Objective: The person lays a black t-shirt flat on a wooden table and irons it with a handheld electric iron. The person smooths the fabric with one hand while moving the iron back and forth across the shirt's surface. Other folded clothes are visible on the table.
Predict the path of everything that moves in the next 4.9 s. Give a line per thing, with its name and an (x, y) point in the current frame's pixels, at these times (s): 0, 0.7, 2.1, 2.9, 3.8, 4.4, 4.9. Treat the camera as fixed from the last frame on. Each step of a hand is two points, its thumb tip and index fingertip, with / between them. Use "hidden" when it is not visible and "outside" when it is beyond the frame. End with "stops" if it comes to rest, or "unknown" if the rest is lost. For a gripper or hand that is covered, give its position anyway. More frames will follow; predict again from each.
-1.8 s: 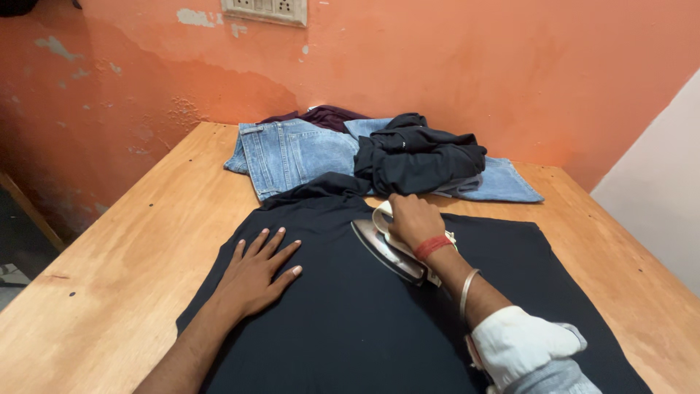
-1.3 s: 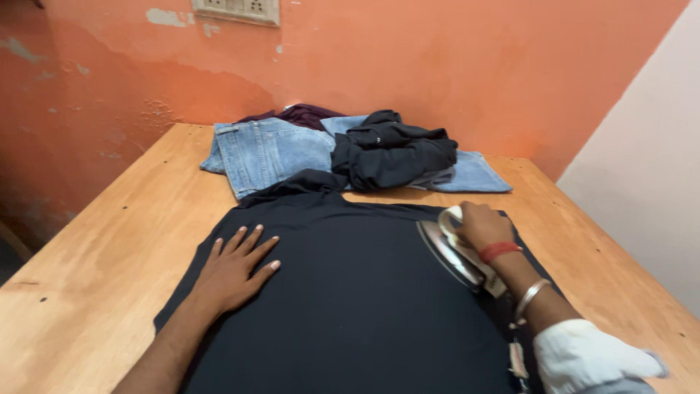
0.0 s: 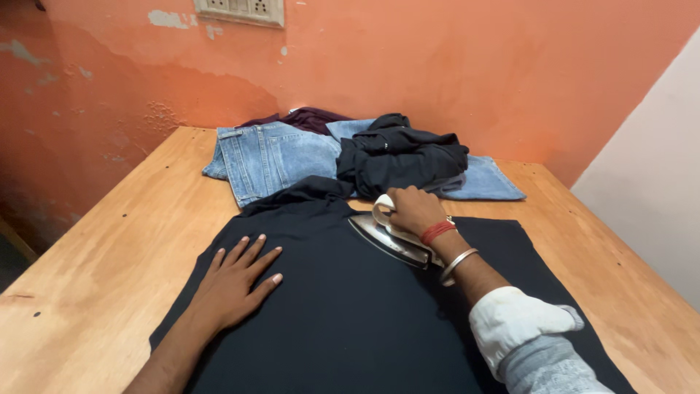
white and chrome electric iron: (395, 235) (571, 393) (583, 385) (519, 261) (522, 297) (380, 243) (373, 244)
right hand: (394, 213)/(395, 205) (541, 312)/(544, 340) (565, 300)/(568, 335) (505, 233)/(507, 217) (524, 276)/(505, 246) (363, 218)/(369, 205) (362, 221)/(379, 208)

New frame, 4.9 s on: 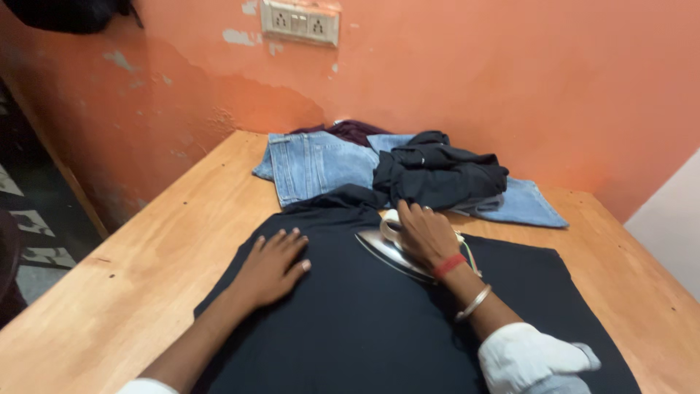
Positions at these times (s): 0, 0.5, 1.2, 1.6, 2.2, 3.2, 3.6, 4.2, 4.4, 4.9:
white and chrome electric iron: (398, 250) (446, 272) (334, 225) (349, 243) (396, 266) (378, 264) (470, 290) (452, 258) (433, 246) (429, 250)
left hand: (306, 266)/(303, 238) (290, 287)/(290, 254) (271, 268)/(266, 237) (275, 257)/(266, 233) (292, 236)/(285, 213) (287, 234)/(282, 212) (288, 235)/(283, 212) (289, 236)/(284, 215) (288, 237)/(283, 216) (307, 256)/(307, 230)
right hand: (390, 226)/(407, 216) (442, 250)/(449, 234) (318, 203)/(336, 199) (340, 222)/(350, 214) (391, 242)/(396, 234) (374, 244)/(374, 242) (468, 272)/(463, 268) (456, 239)/(453, 231) (435, 223)/(433, 218) (434, 234)/(433, 226)

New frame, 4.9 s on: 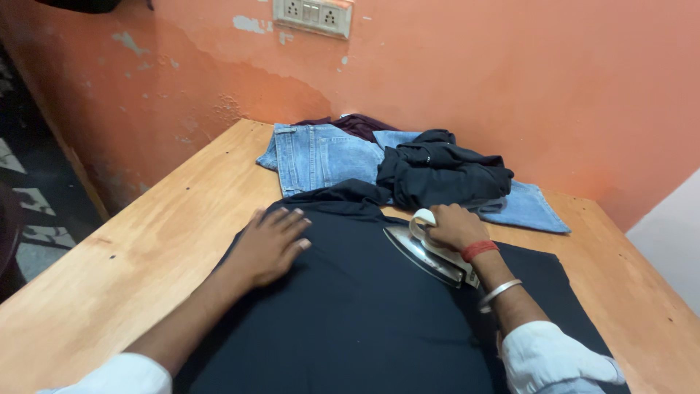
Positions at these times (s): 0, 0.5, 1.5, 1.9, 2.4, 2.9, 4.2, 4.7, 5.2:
white and chrome electric iron: (428, 250) (473, 315) (365, 272) (409, 311) (537, 363) (437, 293) (489, 313) (389, 258) (413, 254)
left hand: (304, 248)/(306, 222) outside/(324, 352) outside/(311, 348) outside/(307, 349) (323, 271)/(326, 248) (308, 261)/(310, 236) stops
right hand: (434, 233)/(433, 226) (473, 296)/(465, 283) (369, 250)/(373, 244) (404, 286)/(412, 281) (514, 323)/(520, 328) (420, 261)/(432, 263) (491, 290)/(492, 276) (392, 233)/(399, 229) (418, 232)/(425, 226)

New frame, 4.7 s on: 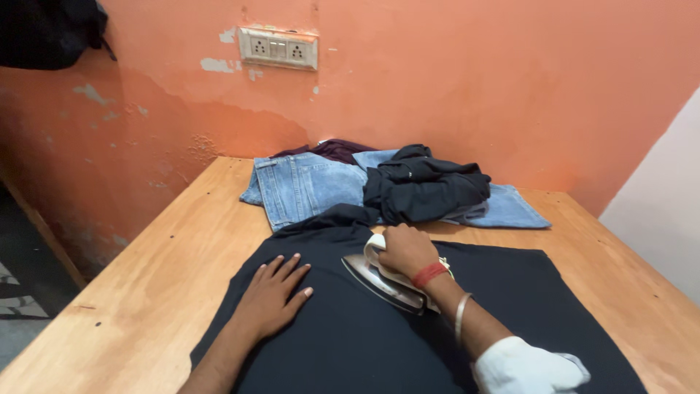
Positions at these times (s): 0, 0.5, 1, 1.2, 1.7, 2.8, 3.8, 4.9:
white and chrome electric iron: (387, 278) (409, 269) (539, 315) (552, 327) (527, 304) (530, 341) (471, 273) (540, 292)
right hand: (386, 253)/(392, 247) (411, 247)/(416, 239) (513, 279)/(538, 290) (530, 287)/(550, 305) (505, 264)/(517, 275) (525, 311)/(528, 300) (475, 255)/(478, 245) (533, 257)/(545, 266)

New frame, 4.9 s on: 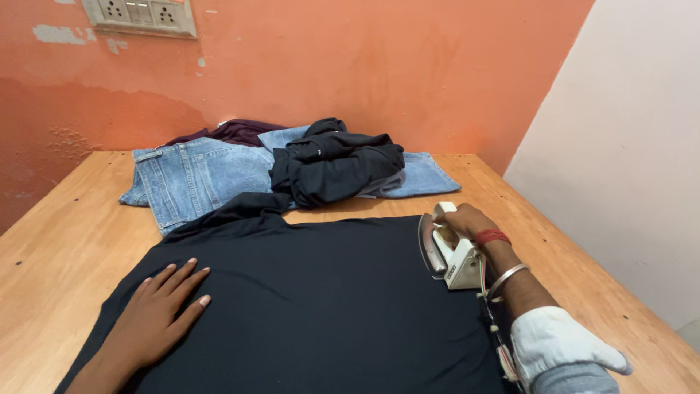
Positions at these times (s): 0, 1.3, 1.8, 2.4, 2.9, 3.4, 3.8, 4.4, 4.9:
white and chrome electric iron: (447, 250) (418, 238) (415, 256) (396, 239) (394, 229) (441, 286) (464, 274) (454, 252) (519, 301)
left hand: (203, 302)/(203, 268) (203, 301)/(203, 266) (202, 299)/(200, 267) (201, 299)/(200, 267) (202, 298)/(201, 266) (197, 300)/(196, 269) (196, 298)/(195, 267) (192, 299)/(193, 267) (388, 382)/(397, 332)
right hand: (438, 218)/(451, 224) (420, 219)/(422, 206) (421, 240)/(420, 218) (398, 217)/(404, 205) (395, 211)/(398, 200) (416, 234)/(437, 247) (448, 221)/(464, 241) (440, 206)/(456, 219) (508, 244)/(515, 269)

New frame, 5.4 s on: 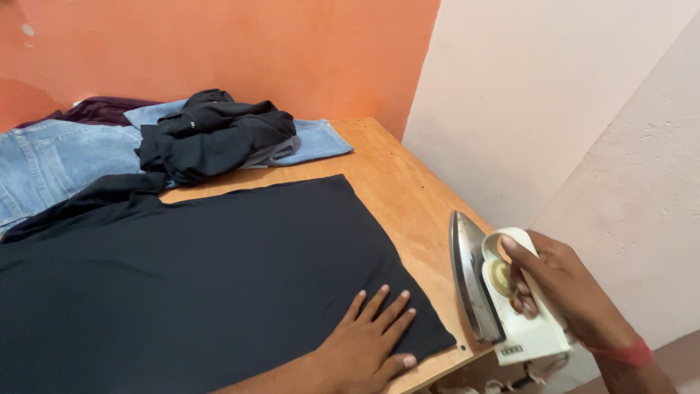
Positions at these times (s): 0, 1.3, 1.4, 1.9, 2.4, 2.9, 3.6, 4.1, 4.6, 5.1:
white and chrome electric iron: (506, 293) (304, 329) (292, 342) (200, 367) (204, 295) (144, 261) (323, 285) (283, 236) (198, 239) (303, 254)
left hand: (411, 362)/(406, 312) outside outside outside outside/(26, 383) outside/(17, 375) (68, 282)/(62, 248) (56, 278)/(53, 250) (51, 282)/(42, 252) (52, 281)/(44, 252)
right hand: (502, 237)/(498, 261) (301, 307)/(309, 292) (289, 323)/(299, 305) (208, 364)/(224, 338) (186, 270)/(212, 261) (109, 230)/(151, 228) (326, 259)/(335, 249) (258, 205)/(292, 212) (165, 217)/(200, 219) (279, 230)/(296, 229)

